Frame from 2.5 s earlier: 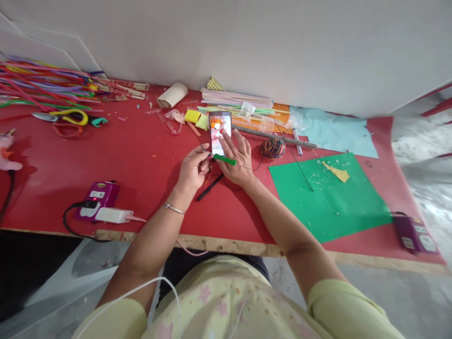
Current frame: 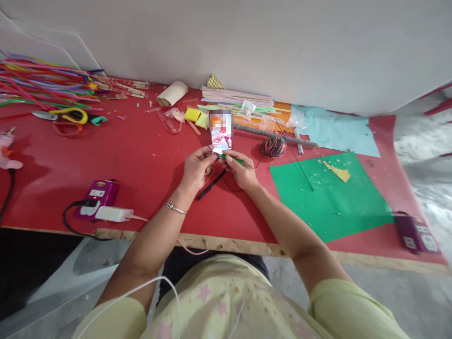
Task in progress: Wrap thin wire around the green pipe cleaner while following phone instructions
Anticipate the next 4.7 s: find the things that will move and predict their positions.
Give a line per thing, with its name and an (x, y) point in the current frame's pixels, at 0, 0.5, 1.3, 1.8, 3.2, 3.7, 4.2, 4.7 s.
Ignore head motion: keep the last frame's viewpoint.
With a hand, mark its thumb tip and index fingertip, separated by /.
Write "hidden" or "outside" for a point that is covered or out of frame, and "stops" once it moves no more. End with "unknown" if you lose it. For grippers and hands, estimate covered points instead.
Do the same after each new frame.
green stick (pipe cleaner or hook): (233, 159) (229, 161) (223, 159) stops
thin dark wire-like strand: (218, 157) (216, 156) (210, 154) stops
left hand: (219, 157)/(216, 148) (218, 153)/(211, 144) (212, 152)/(206, 143) stops
right hand: (227, 158)/(223, 152) (221, 161)/(219, 154) (218, 159)/(216, 143) (218, 157)/(217, 152) (221, 158)/(224, 156) stops

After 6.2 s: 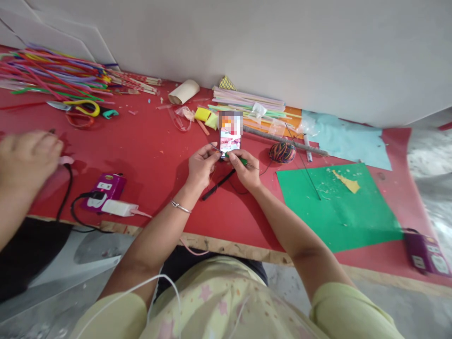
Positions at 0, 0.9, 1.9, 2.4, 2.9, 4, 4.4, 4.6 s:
left hand: (223, 152)/(218, 144) (218, 154)/(215, 145) (215, 151)/(214, 144) stops
right hand: (230, 156)/(226, 156) (223, 165)/(224, 153) (226, 164)/(223, 156) stops

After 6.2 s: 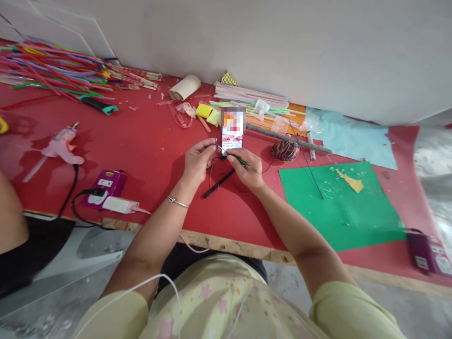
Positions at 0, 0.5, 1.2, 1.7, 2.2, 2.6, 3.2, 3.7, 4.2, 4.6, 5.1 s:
green stick (pipe cleaner or hook): (239, 160) (233, 173) (234, 173) (239, 167) (235, 168) (234, 171) (238, 166) (240, 165) (237, 167) (238, 166) (245, 158)
right hand: (229, 159)/(225, 153) (225, 164)/(218, 153) (224, 164)/(218, 156) (229, 165)/(223, 154) (226, 168)/(220, 158) (224, 169)/(218, 160) (229, 163)/(223, 156) (230, 163)/(224, 155) (228, 165)/(221, 159) (228, 164)/(223, 159) (232, 157)/(232, 154)

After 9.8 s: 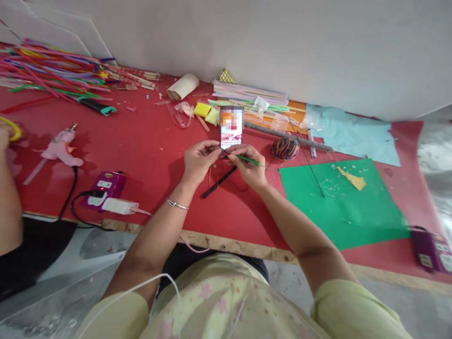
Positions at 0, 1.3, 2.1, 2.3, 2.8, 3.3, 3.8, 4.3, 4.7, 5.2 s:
right hand: (230, 158)/(232, 156) (233, 153)/(235, 154) (233, 152)/(235, 153) (235, 150)/(237, 153) (234, 152)/(235, 154) (236, 150)/(238, 152) (236, 151)/(238, 154) (240, 148)/(239, 151) stops

